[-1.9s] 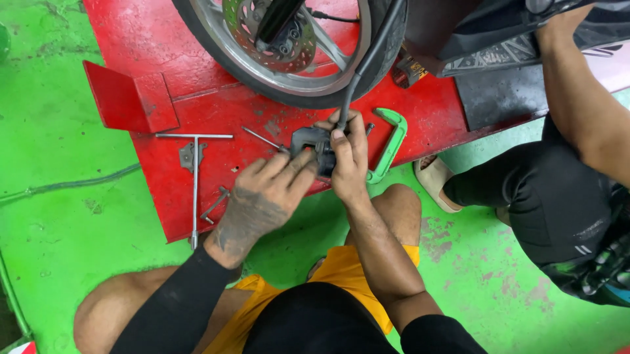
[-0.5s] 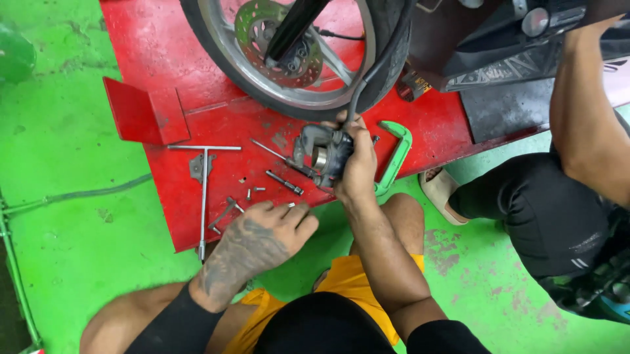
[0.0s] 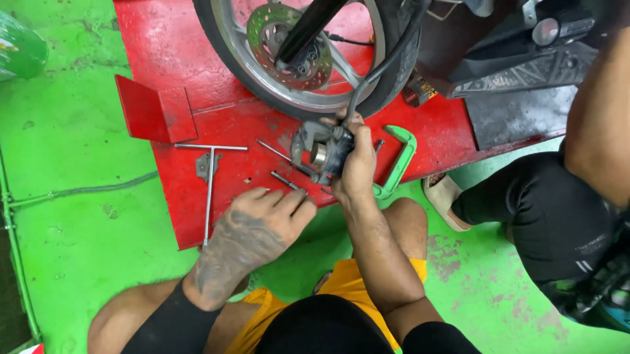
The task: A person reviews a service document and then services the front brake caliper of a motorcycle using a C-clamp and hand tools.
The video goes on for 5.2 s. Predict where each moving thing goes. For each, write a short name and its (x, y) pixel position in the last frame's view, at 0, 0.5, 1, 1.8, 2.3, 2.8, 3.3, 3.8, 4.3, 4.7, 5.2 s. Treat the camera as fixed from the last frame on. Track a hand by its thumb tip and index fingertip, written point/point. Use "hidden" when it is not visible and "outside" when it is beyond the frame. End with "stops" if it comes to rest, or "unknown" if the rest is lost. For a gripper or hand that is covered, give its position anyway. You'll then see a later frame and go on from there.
grey metal brake caliper: (323, 150) (314, 153) (309, 155) (309, 153) (311, 149) (319, 140) (338, 131) (334, 135) (327, 140) stops
small black rubber pin boot: hidden hidden hidden hidden hidden hidden (284, 161) (282, 161) (284, 164) (280, 176) (283, 177)
left hand: (304, 199)/(304, 197) (286, 192)/(286, 193) (286, 189)/(294, 182) (294, 188)/(296, 189) (305, 181)/(304, 178) (299, 194)/(299, 189) (284, 166)/(283, 157) (294, 154)/(290, 149) (298, 158)/(288, 153) (301, 167)/(302, 157) (296, 164)/(298, 156)
right hand: (350, 118)/(338, 110) (343, 125)/(332, 119) (339, 127)/(328, 120) (339, 128)/(330, 123) (339, 120)/(326, 117) (348, 104)/(334, 108) (362, 108)/(340, 88) (364, 114)/(341, 96) (361, 115)/(339, 98) (359, 118)/(337, 101) (349, 112)/(335, 106)

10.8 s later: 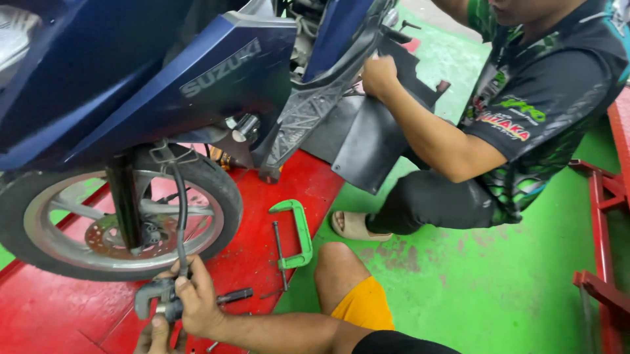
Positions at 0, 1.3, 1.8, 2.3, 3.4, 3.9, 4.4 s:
grey metal brake caliper: (160, 300) (154, 310) (156, 318) (155, 315) (147, 316) (159, 314) (174, 302)
small black rubber pin boot: hidden outside outside (153, 353) (155, 346) (158, 350) outside
right hand: (180, 277)/(174, 272) (185, 249)/(180, 261) (191, 253)/(187, 265) (201, 269)/(194, 265) (194, 279)/(188, 270) (200, 271)/(193, 266) (206, 253)/(197, 255)

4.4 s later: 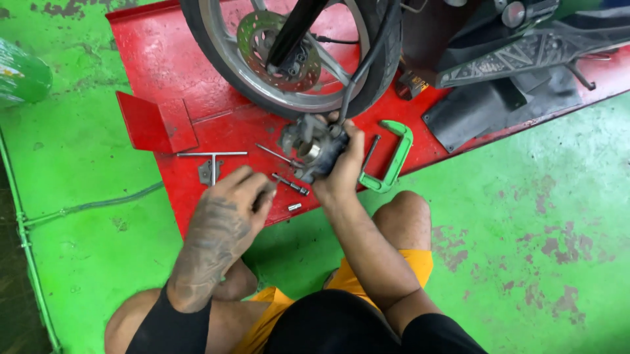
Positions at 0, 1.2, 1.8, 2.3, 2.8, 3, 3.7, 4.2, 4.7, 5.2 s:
grey metal brake caliper: (313, 147) (353, 159) (343, 158) (344, 159) (326, 156) (349, 127) (341, 94) stops
green C-clamp: (394, 156) (394, 156) (394, 156) (394, 156) (394, 156) (394, 156) (391, 161) (386, 181) (338, 187) (384, 193)
small black rubber pin boot: (260, 199) hidden (256, 153) stops
left hand: (277, 190)/(275, 188) (240, 173)/(244, 173) (319, 162)/(323, 135) (332, 184)/(329, 144) (300, 175)/(307, 141) (299, 166)/(281, 174) (292, 168)/(291, 159) (329, 196)/(323, 165) (323, 220)/(331, 185) (281, 199)/(280, 154)
right hand: (346, 120)/(333, 115) (370, 128)/(355, 125) (367, 123)/(338, 117) (362, 118)/(333, 114) (346, 135)/(340, 125) (344, 126)/(353, 112) (389, 151)/(403, 154) (400, 159)/(410, 160) (388, 166)/(368, 159) (471, 169)/(446, 183)

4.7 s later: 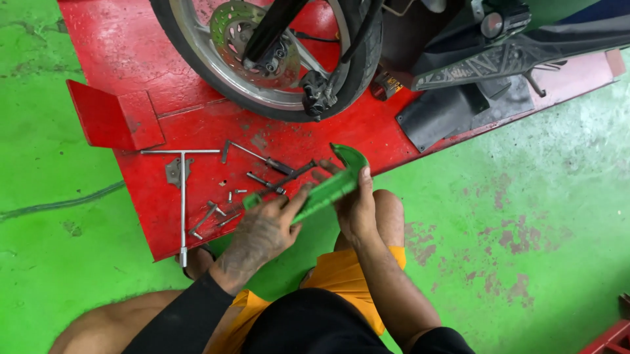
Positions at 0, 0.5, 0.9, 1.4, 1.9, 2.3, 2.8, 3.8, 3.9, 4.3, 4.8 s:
grey metal brake caliper: (317, 93) (317, 93) (317, 93) (317, 93) (317, 93) (317, 93) (317, 93) (317, 93) (317, 93) (314, 95) (298, 137)
green C-clamp: (317, 191) (362, 194) (387, 196) (408, 203) (401, 193) (420, 195) (420, 192) (313, 190) (301, 188) (247, 198) (237, 202)
left hand: (299, 221)/(308, 186) (258, 203)/(257, 155) (240, 192)/(279, 168) (236, 206)/(271, 200) (244, 205)/(284, 208) (245, 213)/(292, 195) (233, 221)/(288, 199) (243, 165)/(265, 169) (224, 152)/(246, 159) (222, 156)/(223, 165) (196, 138)/(207, 151)
right hand: (365, 167)/(345, 160) (443, 171)/(421, 185) (479, 178)/(449, 196) (487, 177)/(459, 188) (500, 180)/(485, 147) (496, 180)/(481, 137) (494, 180)/(471, 164) (382, 176)/(361, 191) (380, 178)/(352, 182) (295, 110)/(335, 87) (300, 131)/(305, 110)

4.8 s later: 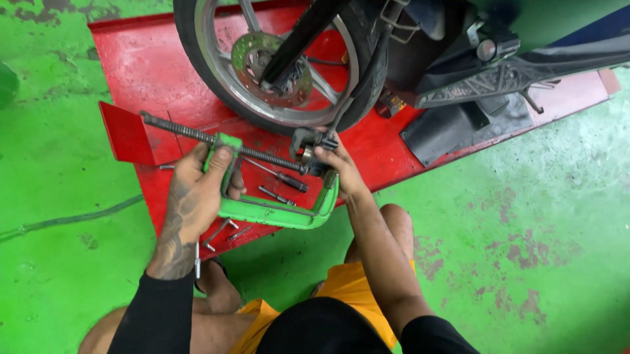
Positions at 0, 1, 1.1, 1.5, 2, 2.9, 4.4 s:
grey metal brake caliper: (314, 150) (322, 167) (323, 163) (316, 154) (326, 151) (331, 160) (329, 160)
green C-clamp: (268, 204) (283, 202) (289, 200) (256, 182) (289, 191) (279, 197) (279, 188)
left hand: (227, 149)/(235, 161) (251, 156)/(260, 162) (260, 156)/(271, 156) (246, 26)/(225, 117) (255, 48)/(307, 65) (246, 126)/(288, 155) (318, 98)/(274, 96)
right hand: (315, 145)/(319, 126) (336, 158)/(324, 153) (335, 154)/(318, 152) (328, 147)/(295, 154) (331, 143)/(300, 151) (334, 146)/(302, 159) (340, 146)/(309, 147)

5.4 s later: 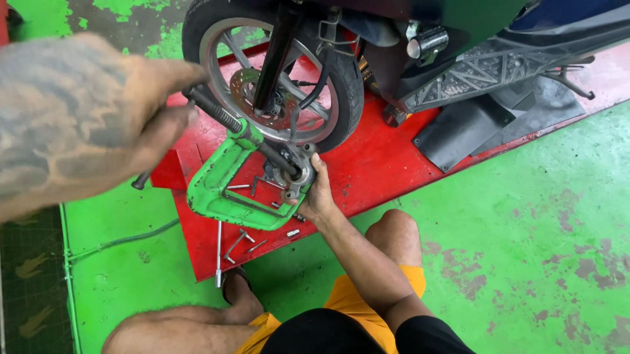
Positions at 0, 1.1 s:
green C-clamp: (233, 195) (253, 204)
left hand: (203, 116)/(204, 76) (279, 136)/(262, 92)

